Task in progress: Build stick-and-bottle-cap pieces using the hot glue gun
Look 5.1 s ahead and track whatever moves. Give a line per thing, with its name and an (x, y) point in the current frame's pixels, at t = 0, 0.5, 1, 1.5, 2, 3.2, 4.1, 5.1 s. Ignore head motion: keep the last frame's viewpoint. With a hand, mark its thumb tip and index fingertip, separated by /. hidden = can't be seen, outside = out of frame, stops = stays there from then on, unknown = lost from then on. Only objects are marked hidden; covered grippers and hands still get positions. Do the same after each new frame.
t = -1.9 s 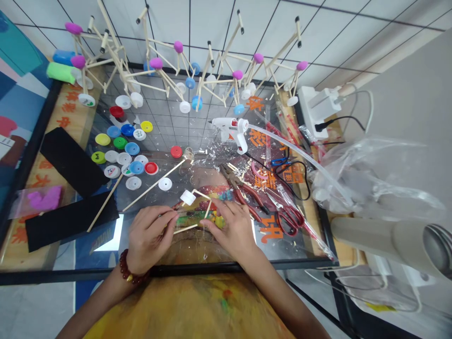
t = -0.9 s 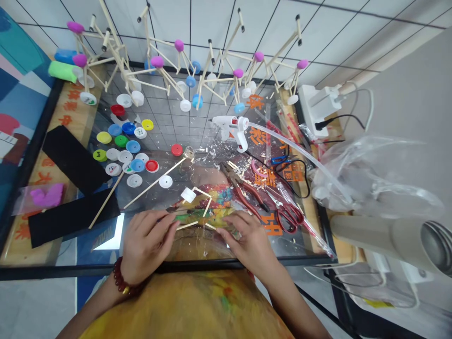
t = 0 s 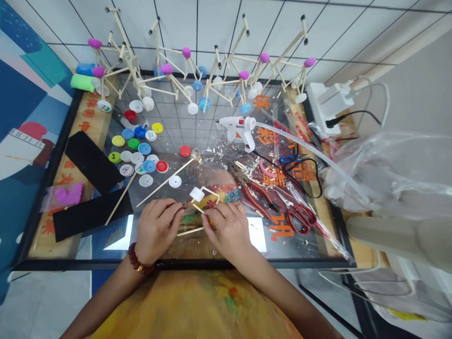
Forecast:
short wooden stick: (215, 203) (215, 203) (215, 203) (215, 203) (215, 203) hidden hidden (237, 219)
short wooden stick: (198, 208) (201, 208) (201, 208) (198, 222) hidden (201, 213) (197, 207) (200, 209)
left hand: (179, 212)/(183, 207) (183, 210)/(187, 203) (173, 214)/(176, 212) (172, 221)/(178, 216) (189, 232)/(193, 230) (184, 209)/(187, 205) (189, 209)/(191, 203) (189, 209)/(191, 205)
right hand: (206, 215)/(207, 217) (214, 220)/(217, 215) (217, 216)/(215, 214) (209, 224)/(209, 226) (241, 224)/(237, 223) (210, 216)/(209, 218) (205, 211)/(205, 212) (245, 220)/(244, 218)

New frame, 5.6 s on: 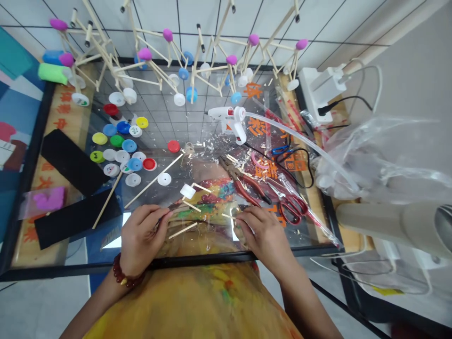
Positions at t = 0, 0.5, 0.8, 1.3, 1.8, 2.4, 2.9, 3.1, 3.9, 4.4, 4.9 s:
short wooden stick: (228, 217) (207, 212) (209, 206) (207, 207) (208, 202) (207, 201) (206, 202) (206, 202) (205, 204) (218, 209) (218, 208)
left hand: (168, 216)/(170, 211) (169, 227)/(172, 221) (167, 227)/(170, 221) (168, 224)/(171, 218) (169, 222)/(172, 217) (169, 221)/(173, 216) (169, 221)/(172, 216) (169, 221)/(173, 216) (169, 220)/(173, 216) (162, 220)/(168, 213) (96, 197)/(96, 194)
right hand: (239, 219)/(236, 219) (221, 206)/(214, 206) (215, 214)/(220, 196) (211, 213)/(214, 199) (207, 211)/(212, 195) (203, 213)/(210, 193) (205, 212)/(210, 195) (206, 209)/(209, 197) (216, 211)/(201, 199) (226, 208)/(218, 201) (228, 210)/(223, 208)

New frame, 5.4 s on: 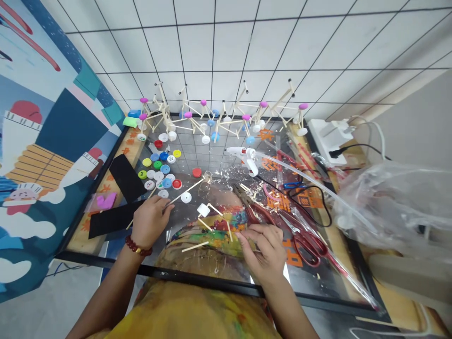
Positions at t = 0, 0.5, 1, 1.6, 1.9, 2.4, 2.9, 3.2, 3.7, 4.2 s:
red-handled pliers: (256, 210) (256, 210) (256, 210) (256, 210) (256, 210) (256, 210) (256, 210) (254, 210) (278, 217) (293, 245)
long wooden stick: (186, 192) (188, 189) (190, 194) (179, 203) (226, 257) (217, 254) (182, 228) (164, 228) (176, 223) (164, 217)
left hand: (171, 205)/(170, 203) (175, 198)/(176, 196) (174, 200)/(172, 201) (170, 215)/(171, 213) (209, 260)/(209, 271) (215, 257)/(208, 272) (183, 229)/(189, 228) (172, 216)/(180, 219) (182, 220)/(190, 221) (170, 217)/(176, 216)
right hand: (240, 232)/(242, 235) (241, 233)/(242, 236) (236, 235)/(236, 236) (256, 250)/(253, 247) (243, 248)/(238, 240) (221, 251)/(217, 254) (260, 232)/(267, 227) (261, 228)/(266, 231) (282, 261)/(275, 263) (265, 274)/(266, 272)

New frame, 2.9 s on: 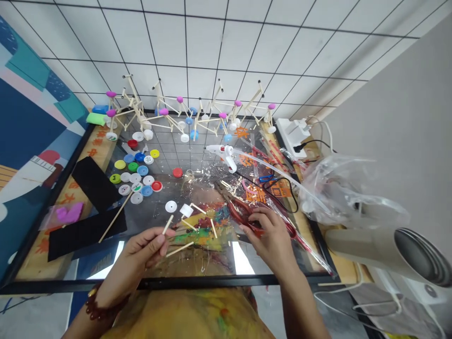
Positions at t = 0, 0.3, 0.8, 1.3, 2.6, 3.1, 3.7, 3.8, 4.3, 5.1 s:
red-handled pliers: (236, 204) (234, 205) (255, 211) (269, 235) (250, 214) (249, 235) (240, 250) (238, 250) (235, 252) (232, 250)
long wooden stick: (162, 235) (138, 241) (151, 233) (133, 230) (203, 277) (201, 245) (212, 235) (213, 235) (211, 237) (218, 233)
left hand: (165, 235)/(171, 232) (152, 222)/(161, 225) (163, 225)/(173, 225) (150, 224)/(156, 222) (214, 249)/(220, 254) (206, 235)/(212, 232) (214, 232)/(214, 230) (216, 232)/(214, 231) (216, 231)/(210, 235) (217, 229)/(215, 239)
right hand: (241, 226)/(247, 221) (242, 222)/(246, 224) (261, 252)/(255, 254) (247, 266)/(248, 264) (236, 236)/(231, 237) (245, 261)/(234, 248) (240, 276)/(226, 255) (239, 278)/(225, 257) (235, 275)/(224, 261) (240, 267)/(235, 265)

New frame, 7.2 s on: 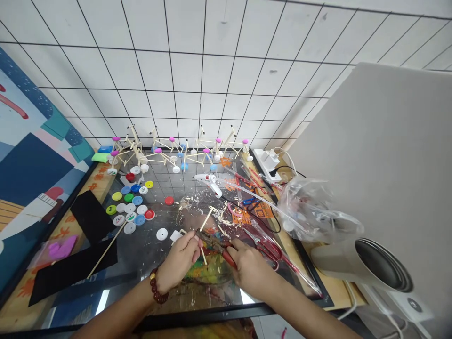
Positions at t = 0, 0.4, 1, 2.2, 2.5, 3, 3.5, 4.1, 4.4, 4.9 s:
red-handled pliers: (222, 250) (223, 245) (228, 243) (233, 277) (236, 288) (229, 269) (228, 269) (229, 247) (229, 243) (227, 239)
long wooden stick: (196, 237) (197, 234) (199, 241) (173, 256) (166, 260) (191, 250) (191, 248) (177, 240) (182, 241) (181, 242)
left hand: (201, 235)/(201, 248) (204, 232)/(202, 245) (204, 238)/(205, 249) (190, 287)/(204, 283) (172, 244)/(179, 231) (197, 253)/(201, 250) (198, 250)/(201, 248) (182, 226)/(185, 225) (187, 232)/(187, 225) (188, 234)/(190, 228)

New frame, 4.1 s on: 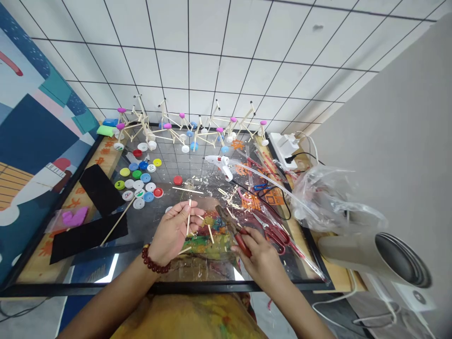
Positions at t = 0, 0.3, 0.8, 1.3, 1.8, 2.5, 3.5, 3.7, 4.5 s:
red-handled pliers: (234, 229) (234, 225) (233, 221) (227, 219) (234, 226) stops
long wooden stick: (189, 218) (193, 220) (191, 221) (192, 239) (202, 234) (208, 231) (236, 208) (268, 210) hidden
left hand: (194, 206)/(196, 205) (199, 212)/(198, 205) (200, 214)/(200, 209) (205, 233)/(205, 224) (208, 236)/(206, 233) (204, 234)/(207, 236) (158, 206)/(162, 203) (159, 211)/(165, 204) (167, 215)/(167, 210)
right hand: (237, 245)/(236, 242) (233, 238)/(239, 233) (229, 237)/(237, 226) (215, 234)/(216, 223) (205, 232)/(206, 234) (214, 223)/(218, 226) (237, 212)/(233, 211) (271, 213)/(268, 210) (216, 168)/(221, 166)

